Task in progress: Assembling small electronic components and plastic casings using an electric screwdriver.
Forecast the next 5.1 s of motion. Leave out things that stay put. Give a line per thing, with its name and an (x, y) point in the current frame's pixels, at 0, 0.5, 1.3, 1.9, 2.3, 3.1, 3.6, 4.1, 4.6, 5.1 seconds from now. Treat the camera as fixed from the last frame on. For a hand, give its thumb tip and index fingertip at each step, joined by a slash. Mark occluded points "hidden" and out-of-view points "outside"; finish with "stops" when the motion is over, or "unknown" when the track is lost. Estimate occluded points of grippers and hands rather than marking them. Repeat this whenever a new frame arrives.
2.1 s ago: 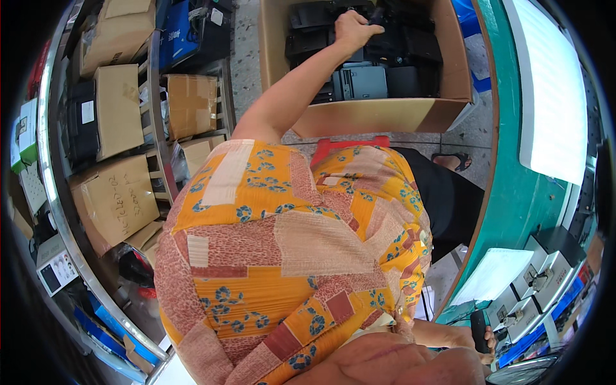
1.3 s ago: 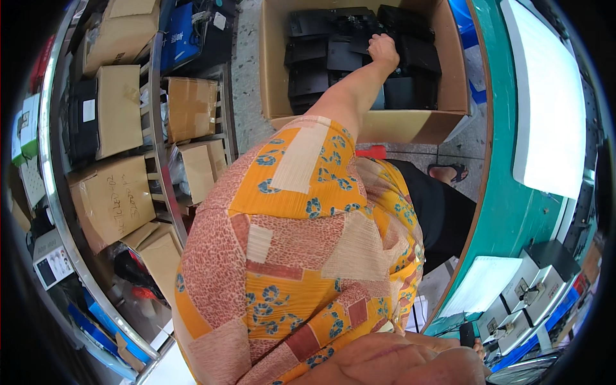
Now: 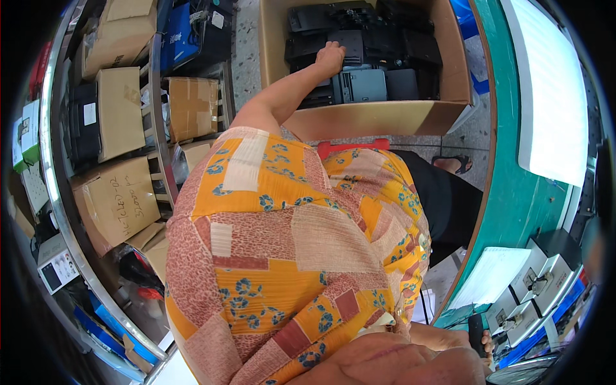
black electric screwdriver: (476, 334) (478, 338) (489, 328) (486, 326) (487, 326) (484, 335) (482, 332) (473, 342) (468, 346) (474, 346)
thick white foam board: (551, 93) (551, 93) (551, 93) (551, 93) (551, 93) (566, 153) hidden (580, 285) (571, 271) (565, 273)
left hand: (337, 59)/(342, 53) (365, 87)/(364, 87) (398, 102)/(395, 86) (533, 164)/(534, 163) (531, 173)/(545, 171) (508, 156)/(524, 156) (571, 215)/(583, 224) unknown
right hand: (483, 370)/(483, 360) (490, 358)/(489, 346) (502, 334)/(502, 328) (497, 321)/(500, 315) (497, 321)/(498, 315) (491, 324)/(496, 325) (490, 315)/(493, 322) (474, 335)/(481, 326) (466, 329)/(480, 328) (474, 334)/(481, 329)

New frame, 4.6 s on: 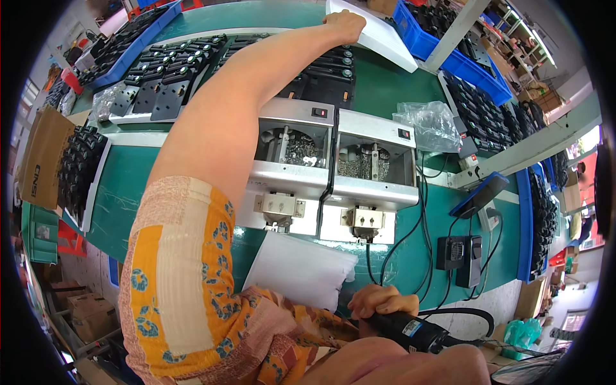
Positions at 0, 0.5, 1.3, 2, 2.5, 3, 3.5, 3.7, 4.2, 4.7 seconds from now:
black electric screwdriver: (404, 329) (406, 322) (364, 339) (355, 325) (370, 323) (348, 345) (353, 338) (360, 334) (390, 309) (380, 289)
thick white foam board: (377, 37) (385, 46) (349, 38) stops
thin white foam sheet: (300, 271) (300, 271) (300, 271) (300, 271) (300, 271) (305, 260) (305, 265) (304, 263) (311, 257) (322, 254)
left hand: (345, 30)/(351, 25) (331, 17)/(335, 13) (167, 128)/(167, 129) (119, 226)/(120, 226) (194, 215)/(195, 208) (306, 332)/(305, 311) (303, 299)/(319, 268) (313, 304)/(326, 264) (341, 296)/(333, 251) (341, 282)/(325, 243)
right hand: (355, 348)/(384, 308) (366, 341)/(384, 308) (376, 324)/(392, 287) (369, 292)/(378, 269) (356, 296)/(383, 268) (338, 306)/(374, 288) (358, 315)/(383, 287) (366, 319)/(389, 286) (424, 306)/(415, 272) (426, 279)/(415, 250)

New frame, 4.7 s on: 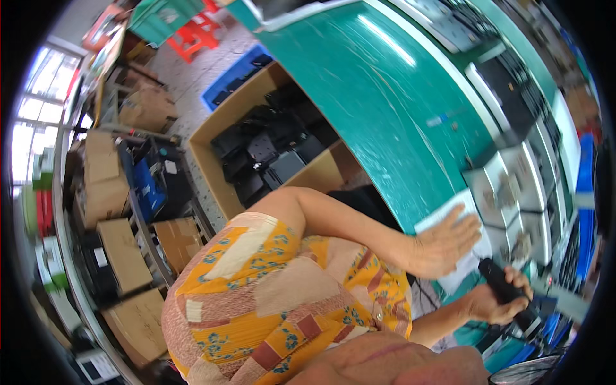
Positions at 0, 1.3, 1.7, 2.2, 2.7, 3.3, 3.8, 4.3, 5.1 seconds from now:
white foam tray of black casing plates: (448, 17) (448, 17) (448, 17) (448, 17) (448, 17) (444, 9) (448, 14) (445, 4) outside
left hand: (454, 272)/(479, 236) (430, 242)/(446, 229) (426, 237)/(447, 226) (438, 71)/(439, 72) (404, 5)/(394, 3) outside/(393, 2) outside/(402, 2) outside outside
right hand: (523, 310)/(526, 289) (474, 280)/(489, 279) (441, 257)/(450, 249) (435, 240)/(447, 232) (437, 232)/(449, 231) (437, 230)/(448, 233) (436, 230)/(448, 233) (434, 231)/(446, 233) (438, 226)/(447, 232)

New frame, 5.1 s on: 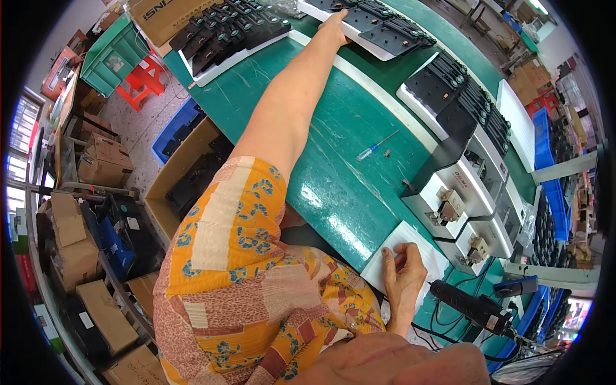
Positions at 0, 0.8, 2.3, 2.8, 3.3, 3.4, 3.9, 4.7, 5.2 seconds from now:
white foam tray of black casing plates: (373, 24) (381, 29) (415, 78) (344, 138) (293, 166) (283, 166) (278, 170) (280, 166) (277, 164)
black plastic casing plate with round button: hidden (408, 46) hidden (349, 155) (278, 208) (268, 211) (271, 223) (290, 224) (290, 225)
small blue-handled screwdriver: (374, 147) (374, 147) (374, 147) hidden hidden hidden hidden (404, 164) (403, 166)
left hand: (346, 11)/(341, 16) (350, 17)/(345, 19) (328, 10)/(336, 10) (268, 94)/(275, 80) (208, 157)/(220, 138) (201, 166)/(214, 146) (207, 178)/(218, 162) (228, 183)/(234, 163) (208, 173)/(225, 150)
right hand: (389, 251)/(398, 255) (390, 251)/(399, 255) (392, 249)/(401, 251) (392, 237)/(402, 232) (372, 171)/(371, 163) (367, 164)/(367, 160) (375, 169)/(378, 166) (386, 196)/(386, 185) (373, 196)/(370, 184)

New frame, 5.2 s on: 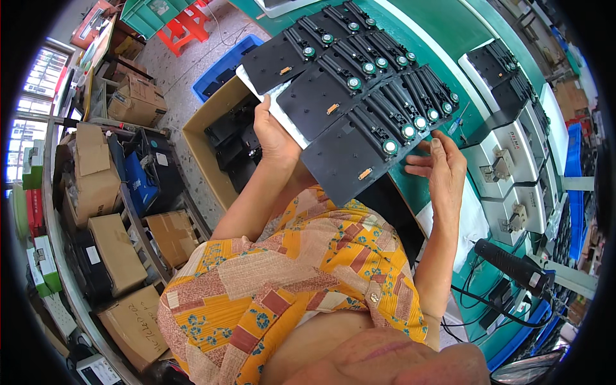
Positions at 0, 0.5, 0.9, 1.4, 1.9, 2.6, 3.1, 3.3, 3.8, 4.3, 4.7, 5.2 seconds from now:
white foam tray of black casing plates: (348, 91) (368, 78) (378, 69) (379, 63) (371, 85) (376, 63) (375, 63) (360, 58) (380, 67) stops
black plastic casing plate with round button: (350, 157) (372, 135) (389, 123) (394, 137) (383, 144) (380, 142) (382, 142) (397, 142) (402, 144) (396, 182) (427, 220) (452, 204)
left hand: (269, 94)/(288, 76) (282, 74)/(305, 56) (317, 87)/(299, 71) (345, 113)/(314, 79) (340, 125)/(370, 125) (313, 109)/(339, 100) (324, 108)/(349, 98) (334, 110)/(345, 98) (341, 108)/(342, 97) (344, 161)/(356, 162) (416, 196)/(416, 195) (445, 180)/(437, 185)
right hand: (436, 139)/(430, 131) (454, 115)/(440, 113) (470, 106)/(448, 106) (473, 114)/(449, 117) (447, 133)/(430, 132) (423, 144)/(417, 136) (424, 144)/(421, 136) (433, 145)/(431, 136) (437, 150)/(435, 140) (443, 190)/(438, 181) (464, 243)/(461, 231) (502, 264)/(516, 273)

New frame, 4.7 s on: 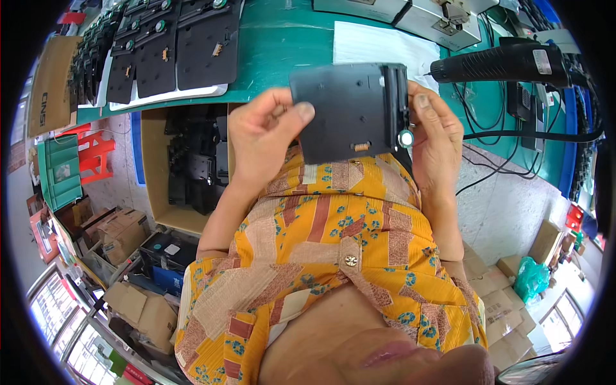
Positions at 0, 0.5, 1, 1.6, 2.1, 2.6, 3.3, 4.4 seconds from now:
black electric screwdriver: (501, 65) (506, 70) (528, 88) (523, 98) (520, 97) (512, 94) (504, 92) (492, 91)
thin white foam sheet: (385, 53) (385, 53) (385, 53) (385, 53) (393, 76) (387, 78) stops
black plastic casing plate with round button: (350, 112) (368, 66) (365, 67) (390, 72) (387, 73) (387, 73) (387, 73) (378, 70)
left hand: (306, 106)/(308, 105) (332, 54)/(329, 67) (330, 57)/(324, 71) (363, 60)/(355, 70) (368, 85)/(359, 36) (360, 114)/(346, 28) (339, 74)/(340, 40) (421, 106)/(424, 95)
right hand: (418, 96)/(404, 85) (489, 85)/(518, 82) (562, 106)/(541, 69) (558, 113)/(538, 80) (574, 137)/(539, 69) (574, 137)/(538, 65) (571, 145)/(541, 73) (553, 146)/(523, 72)

